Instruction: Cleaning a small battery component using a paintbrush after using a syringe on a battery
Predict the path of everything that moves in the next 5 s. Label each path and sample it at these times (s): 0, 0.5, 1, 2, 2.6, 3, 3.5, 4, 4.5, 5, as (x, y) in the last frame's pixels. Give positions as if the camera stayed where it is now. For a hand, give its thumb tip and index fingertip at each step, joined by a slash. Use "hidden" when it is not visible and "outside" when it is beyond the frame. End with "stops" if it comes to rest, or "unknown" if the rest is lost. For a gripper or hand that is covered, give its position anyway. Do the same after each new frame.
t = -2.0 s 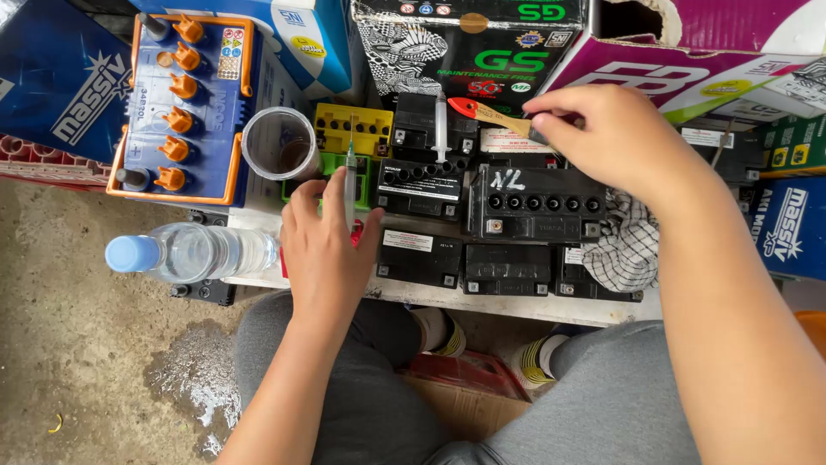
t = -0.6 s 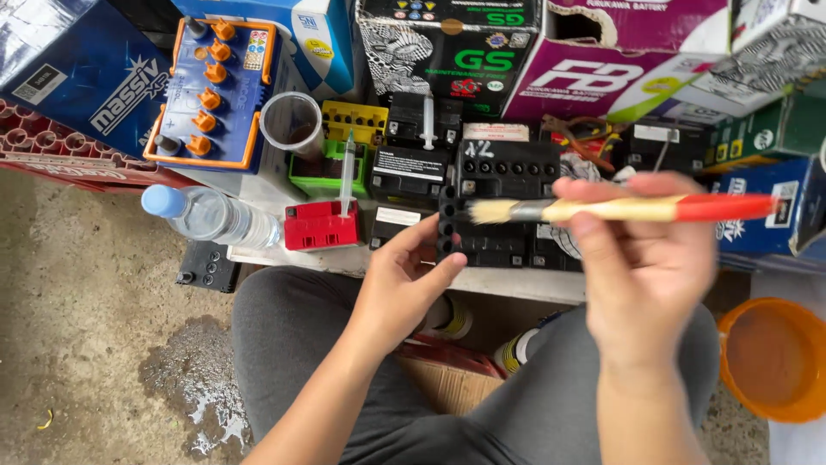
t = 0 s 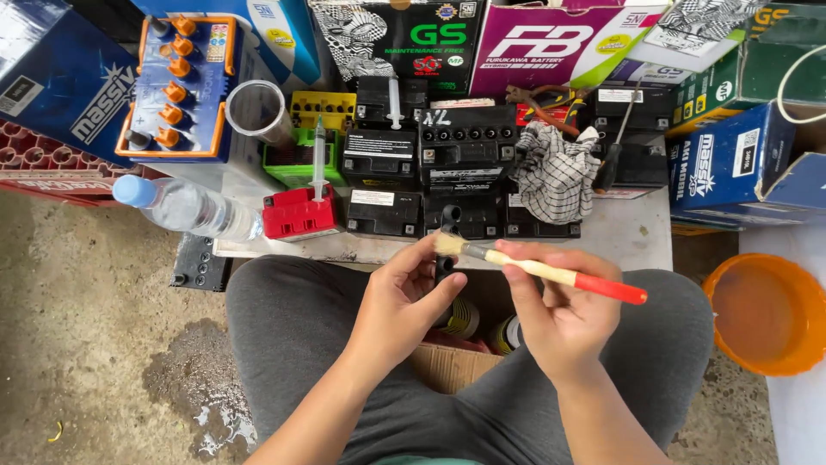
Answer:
paintbrush with red-tipped wooden handle: (539, 269) (546, 259) (569, 253) (541, 270) (561, 258) (566, 265) (573, 259) (584, 252) (587, 253) (565, 267)
black battery cap strip: (447, 258) (449, 255) (445, 257) (434, 250) (428, 250) (429, 257) (430, 264) (442, 258) (455, 269) (453, 278)
left hand: (459, 279)/(450, 235) (452, 287)/(443, 241) (435, 275)/(437, 237) (432, 266)/(435, 236) (425, 269)/(433, 234) (426, 271)/(433, 242) (431, 279)/(441, 255) (436, 275)/(447, 238) (446, 287)/(454, 243) (445, 292)/(459, 255)
right hand: (513, 273)/(557, 265) (518, 259)/(564, 247) (547, 251)/(592, 241) (520, 267)/(569, 252) (539, 259)/(582, 252) (544, 262)/(583, 255) (551, 257)/(591, 251) (568, 248)/(610, 245) (571, 248)/(612, 246) (551, 265)/(592, 255)

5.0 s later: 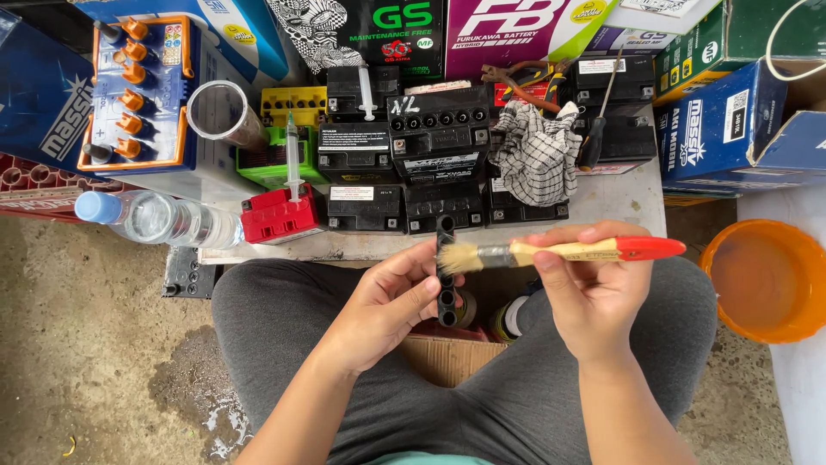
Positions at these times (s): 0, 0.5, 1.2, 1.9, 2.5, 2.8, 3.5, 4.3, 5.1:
paintbrush with red-tipped wooden handle: (560, 253) (562, 253) (553, 265) (549, 258) (575, 256) (560, 244) (568, 238) (563, 241) (548, 244)
black battery cap strip: (445, 270) (448, 267) (445, 248) (455, 257) (451, 245) (454, 244) (455, 252) (452, 257) (443, 246)
left hand: (437, 285)/(451, 245) (440, 282)/(451, 239) (436, 268)/(432, 220) (454, 279)/(444, 234) (450, 271)/(443, 229) (448, 272)/(447, 230) (443, 266)/(441, 217) (446, 274)/(443, 221) (433, 264)/(430, 215)
right hand: (546, 252)/(588, 239) (531, 252)/(585, 248) (526, 266)/(571, 263) (521, 253)/(563, 259) (547, 250)/(593, 255) (532, 240)/(572, 246) (547, 234)/(593, 231) (538, 237)/(581, 233) (527, 242)/(562, 228)

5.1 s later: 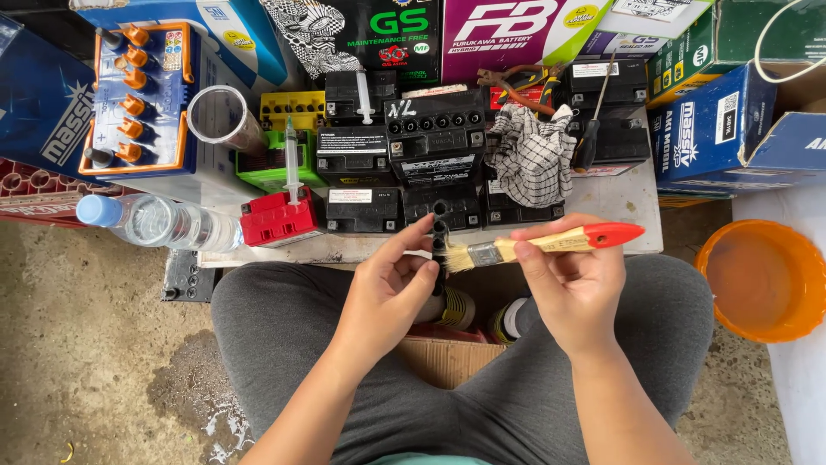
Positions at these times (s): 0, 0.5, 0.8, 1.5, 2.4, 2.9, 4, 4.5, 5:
paintbrush with red-tipped wooden handle: (542, 247) (538, 250) (572, 233) (544, 248) (575, 228) (582, 228) (574, 234) (529, 259) (552, 239)
black battery cap strip: (439, 249) (440, 247) (457, 261) (447, 247) (463, 267) (468, 266) (465, 264) (440, 236) (452, 250)
left hand: (429, 267)/(426, 219) (428, 268)/(430, 219) (449, 284)/(451, 234) (439, 268)/(439, 218) (455, 287)/(457, 238) (456, 292)/(460, 242) (456, 287)/(458, 235) (429, 258)/(424, 208) (448, 275)/(443, 225)
right hand: (521, 244)/(556, 231) (511, 250)/(548, 235) (552, 229)/(590, 219) (523, 246)/(552, 229) (560, 224)/(590, 217) (566, 224)/(593, 217) (564, 228)/(589, 219) (513, 261)/(536, 239) (542, 237)/(565, 225)

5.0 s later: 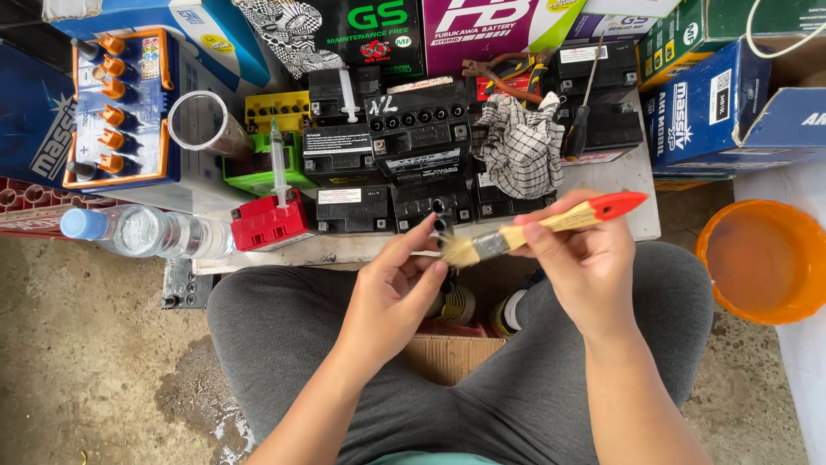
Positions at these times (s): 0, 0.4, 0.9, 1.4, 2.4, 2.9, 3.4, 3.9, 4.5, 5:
paintbrush with red-tipped wooden handle: (542, 227) (540, 240) (544, 231) (553, 226) (548, 236) (554, 227) (570, 213) (579, 216) (591, 215) (601, 213)
black battery cap strip: (443, 243) (449, 240) (443, 239) (445, 238) (443, 233) (448, 237) (462, 242) (477, 247) (473, 251) (480, 260)
left hand: (439, 269)/(433, 218) (444, 271)/(440, 218) (435, 264)/(429, 218) (439, 264)/(435, 219) (435, 259)/(427, 210) (444, 264)/(435, 216) (454, 269)/(443, 216) (469, 272)/(464, 223) (465, 273)/(459, 224) (473, 283)/(472, 236)
right hand: (532, 226)/(555, 212) (523, 241)/(544, 220) (532, 230)/(557, 212) (538, 230)/(560, 208) (524, 237)/(556, 222) (545, 222)/(572, 210) (559, 206)/(586, 197) (564, 210)/(598, 207) (580, 206)/(612, 207) (589, 203)/(624, 201)

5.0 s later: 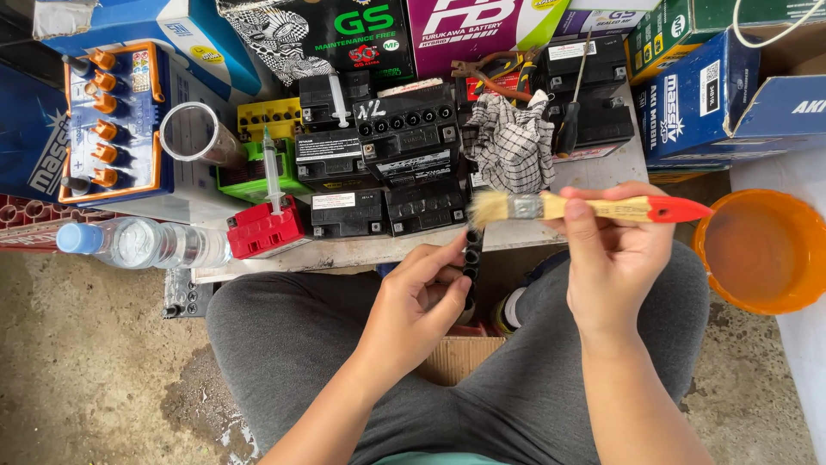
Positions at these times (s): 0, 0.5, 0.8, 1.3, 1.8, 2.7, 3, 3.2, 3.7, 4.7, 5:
paintbrush with red-tipped wooden handle: (589, 208) (561, 224) (540, 233) (548, 225) (554, 234) (552, 230) (567, 221) (559, 241) (528, 263) (513, 260) (501, 276)
black battery cap strip: (471, 260) (449, 249) (421, 249) (452, 257) (451, 265) (447, 254) (452, 245) (444, 252) (430, 250) (411, 248) (407, 259)
left hand: (465, 283)/(462, 235) (422, 255)/(416, 197) (421, 240)/(386, 190) (442, 254)/(429, 211) (445, 257)/(433, 220) (437, 253)/(423, 213) (454, 264)/(438, 220) (448, 259)/(420, 211) (437, 260)/(399, 204) (412, 254)/(389, 193) (413, 258)/(389, 198)
right hand: (576, 199)/(611, 196) (543, 212)/(575, 208) (525, 226)/(550, 215) (535, 217)/(562, 215) (536, 223)/(565, 224) (543, 223)/(570, 221) (553, 213)/(581, 215) (539, 231)/(572, 235) (497, 256)/(529, 261) (483, 245)/(502, 259) (463, 268)/(487, 276)

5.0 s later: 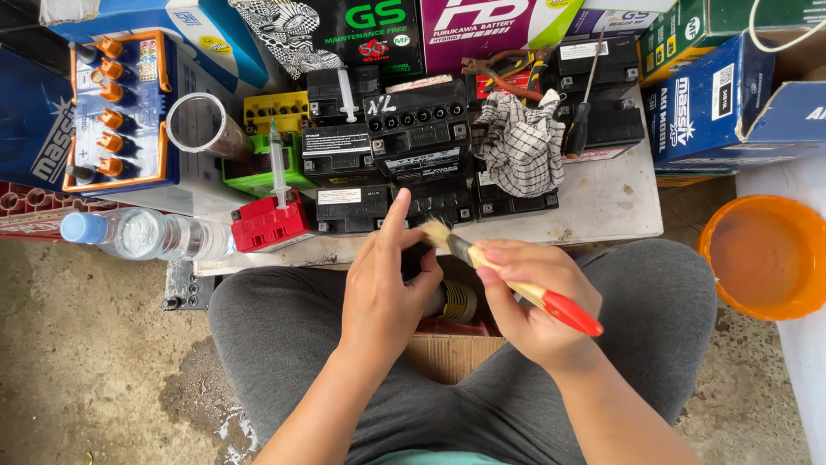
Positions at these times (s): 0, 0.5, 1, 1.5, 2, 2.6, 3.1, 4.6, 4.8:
paintbrush with red-tipped wooden handle: (511, 276) (524, 270) (538, 270) (531, 274) (540, 262) (519, 276) (513, 275) (521, 285) (514, 272)
black battery cap strip: (416, 257) (430, 267) (437, 266) (436, 255) (435, 235) (431, 239) (428, 236) (419, 226) (423, 226)
left hand: (420, 255)/(400, 194) (419, 243)/(421, 213) (429, 249)/(430, 218) (428, 247)/(424, 211) (433, 253)/(422, 206) (432, 254)/(422, 209) (429, 253)/(416, 207) (420, 243)/(388, 191) (424, 245)/(384, 187)
right hand: (472, 267)/(497, 276) (490, 265)/(521, 276) (513, 259)/(539, 268) (499, 262)/(526, 274) (513, 251)/(533, 267) (484, 264)/(508, 278) (479, 264)/(501, 280) (485, 275)/(512, 288) (485, 260)/(509, 274)

